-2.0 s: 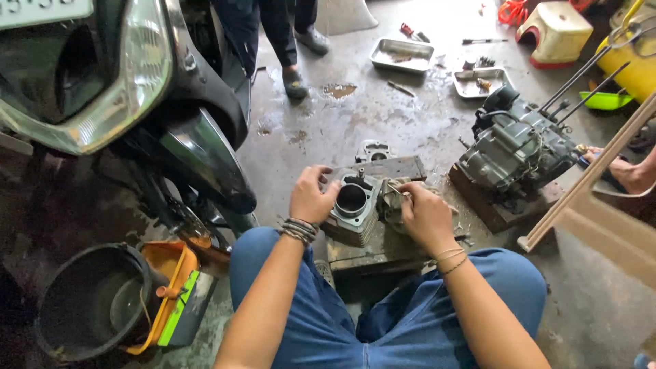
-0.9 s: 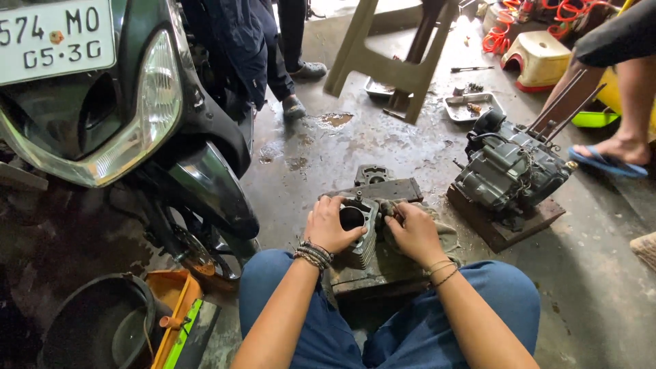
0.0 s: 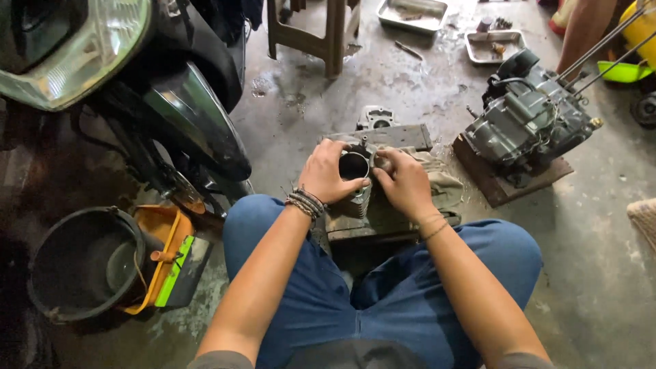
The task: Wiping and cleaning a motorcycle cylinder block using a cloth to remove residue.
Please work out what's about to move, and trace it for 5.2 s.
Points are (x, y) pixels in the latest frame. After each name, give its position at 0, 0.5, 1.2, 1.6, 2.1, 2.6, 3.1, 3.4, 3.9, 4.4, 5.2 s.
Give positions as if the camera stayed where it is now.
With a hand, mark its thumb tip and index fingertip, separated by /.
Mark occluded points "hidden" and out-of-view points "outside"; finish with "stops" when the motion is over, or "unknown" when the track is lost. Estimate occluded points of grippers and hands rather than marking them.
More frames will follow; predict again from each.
thin metal scraper blade: hidden (382, 156) (380, 147) (381, 142) (383, 156) (378, 156) (380, 155) hidden hidden hidden (374, 166)
right hand: (375, 174)/(377, 157) (379, 167)/(377, 164) (374, 159)/(378, 160) (375, 158)/(378, 157) (376, 168)/(379, 167) (377, 173)/(379, 175) (376, 174)/(378, 174) (372, 155)/(373, 156) (371, 150)/(375, 152) (372, 151)/(375, 150) (374, 177)/(379, 176)

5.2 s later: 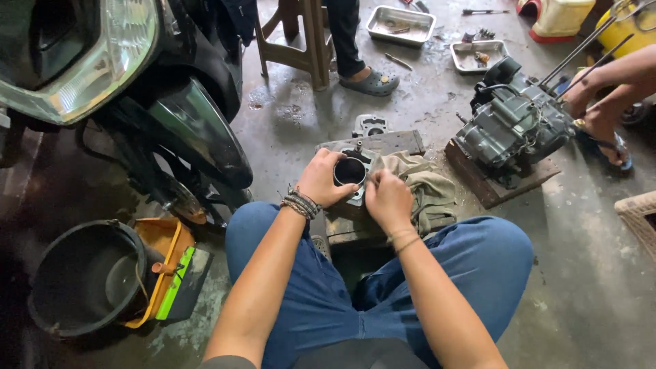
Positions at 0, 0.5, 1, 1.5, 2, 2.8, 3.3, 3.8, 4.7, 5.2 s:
dirty khaki cloth: (422, 189) (418, 188) (418, 191) (419, 190) (422, 187) (424, 189) (428, 191) (426, 189) (397, 170) (410, 165)
metal T-handle wrench: hidden hidden hidden hidden hidden hidden hidden hidden (463, 203) (448, 181)
thin metal scraper blade: (369, 174) (367, 187) (364, 189) (371, 178) (374, 167) (378, 162) (374, 157) hidden hidden hidden
right hand: (369, 185)/(373, 184) (368, 192)/(371, 190) (363, 195)/(368, 193) (371, 185)/(373, 183) (373, 178)/(377, 176) (375, 174)/(379, 172) (374, 167)/(378, 168) (375, 157)/(378, 160) (396, 172)/(415, 156) (396, 171)/(399, 167)

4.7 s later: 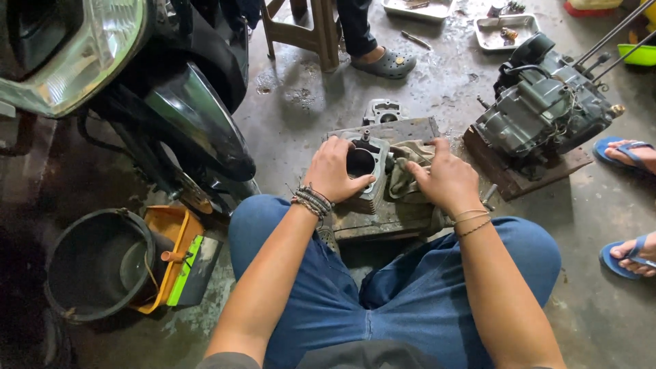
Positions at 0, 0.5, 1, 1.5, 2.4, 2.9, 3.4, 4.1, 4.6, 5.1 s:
finned metal cylinder block: (363, 172) (363, 173) (365, 173) (362, 171) (360, 169) (353, 164) (378, 183) (375, 178) (372, 176) (372, 174)
dirty khaki cloth: (407, 172) (421, 170) (421, 170) (421, 170) (418, 172) (436, 174) (433, 173) (436, 163) (433, 156) (433, 156)
metal T-handle wrench: (484, 201) (468, 178) (462, 183) (477, 192) (508, 200) (508, 200) (508, 200) (508, 200) (475, 192) (475, 194)
left hand: (371, 179)/(352, 149) (368, 177)/(348, 146) (373, 180)/(348, 152) (364, 176)/(347, 147) (367, 175)/(340, 151) (356, 167)/(331, 138) (379, 193)/(367, 156) (371, 190)/(370, 148) (369, 184)/(360, 151) (368, 184)/(359, 150)
right hand: (410, 166)/(431, 148) (410, 164)/(413, 161) (402, 182)/(400, 176) (417, 176)/(412, 169) (428, 168)/(437, 162) (439, 165)/(447, 161) (444, 164)/(454, 160) (416, 173)/(415, 169) (407, 184)/(403, 181) (406, 183)/(404, 180)

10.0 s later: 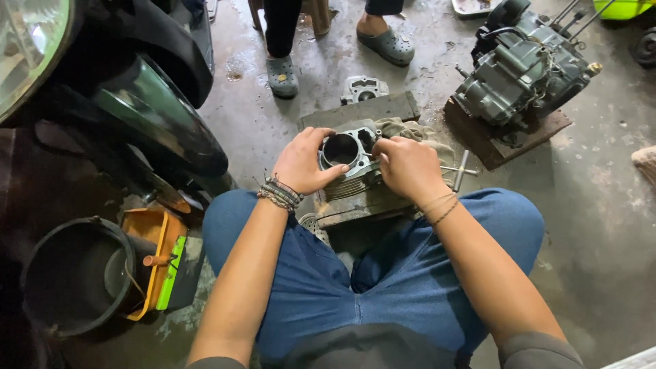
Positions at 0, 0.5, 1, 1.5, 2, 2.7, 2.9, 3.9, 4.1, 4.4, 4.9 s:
metal T-handle wrench: (452, 169) (453, 171) (453, 171) (450, 170) (453, 175) (451, 176) (466, 176) (467, 160) stops
right hand: (385, 160)/(381, 157) (386, 164)/(383, 160) (386, 163)/(383, 161) (385, 161)/(381, 159) (385, 166)/(382, 164) (384, 168)/(379, 165) (400, 162)/(394, 158) (401, 155)/(396, 153) stops

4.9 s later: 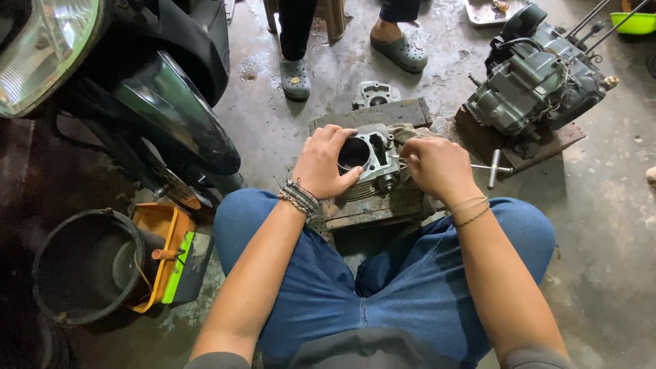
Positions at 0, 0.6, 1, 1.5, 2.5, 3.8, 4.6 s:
dirty khaki cloth: (407, 139) (407, 139) (407, 139) (407, 139) (407, 139) (439, 173) (421, 177)
metal T-handle wrench: (480, 166) (479, 164) (482, 165) (481, 166) (492, 175) hidden hidden
right hand: (412, 160)/(407, 159) (412, 157)/(407, 156) (415, 161)/(410, 161) (415, 163)/(408, 160) (425, 163)/(420, 157) (394, 159)/(400, 156) (392, 153)/(401, 150)

